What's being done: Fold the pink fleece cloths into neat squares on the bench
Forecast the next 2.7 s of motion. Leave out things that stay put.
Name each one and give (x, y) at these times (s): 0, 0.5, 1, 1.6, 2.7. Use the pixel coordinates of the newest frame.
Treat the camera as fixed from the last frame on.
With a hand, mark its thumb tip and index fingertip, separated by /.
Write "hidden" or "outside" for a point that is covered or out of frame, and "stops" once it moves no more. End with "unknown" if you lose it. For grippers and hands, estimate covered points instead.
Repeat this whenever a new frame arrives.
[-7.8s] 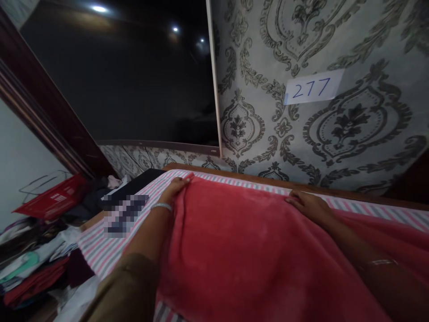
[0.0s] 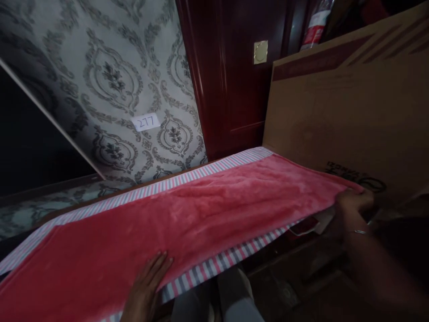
pink fleece cloth: (178, 228) (179, 230) (199, 230) (205, 223) (209, 208)
left hand: (155, 281)/(170, 261) (156, 261)/(167, 252) (173, 196)/(174, 195) (168, 193)/(170, 192) (166, 190)/(169, 191)

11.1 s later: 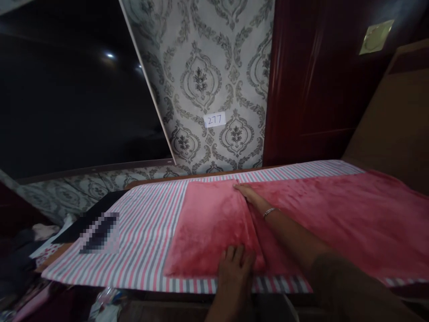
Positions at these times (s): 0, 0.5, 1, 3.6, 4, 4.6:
pink fleece cloth: (292, 215) (293, 217) (283, 221) hidden (232, 230) (264, 228)
left hand: (245, 267)/(253, 254) (246, 265)/(256, 250) (210, 243)/(213, 230) unknown
right hand: (232, 186)/(232, 190) (235, 190)/(236, 179) (236, 199)/(239, 183) unknown

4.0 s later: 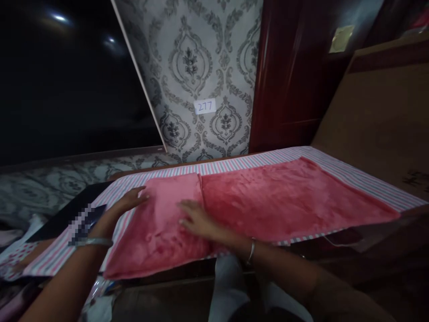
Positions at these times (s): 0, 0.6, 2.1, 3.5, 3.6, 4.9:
pink fleece cloth: (228, 204) (253, 201) (248, 202) (231, 201) (231, 201) hidden
left hand: (154, 196)/(148, 189) (205, 191)/(200, 186) (201, 258)/(203, 235) unknown
right hand: (177, 223)/(174, 206) (233, 210)/(226, 202) (198, 187)/(198, 184) (247, 193)/(243, 183) (283, 188)/(280, 178) unknown

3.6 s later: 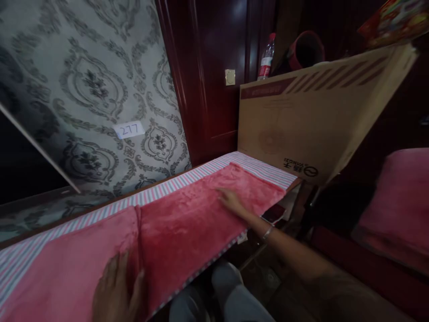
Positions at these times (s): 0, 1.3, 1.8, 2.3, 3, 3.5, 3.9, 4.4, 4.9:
pink fleece cloth: (171, 234) hidden (156, 243) (137, 262) (133, 259) (130, 255) (134, 255) (138, 258) (138, 258)
left hand: (136, 276)/(130, 256) (158, 250)/(155, 239) (185, 207)/(185, 206) unknown

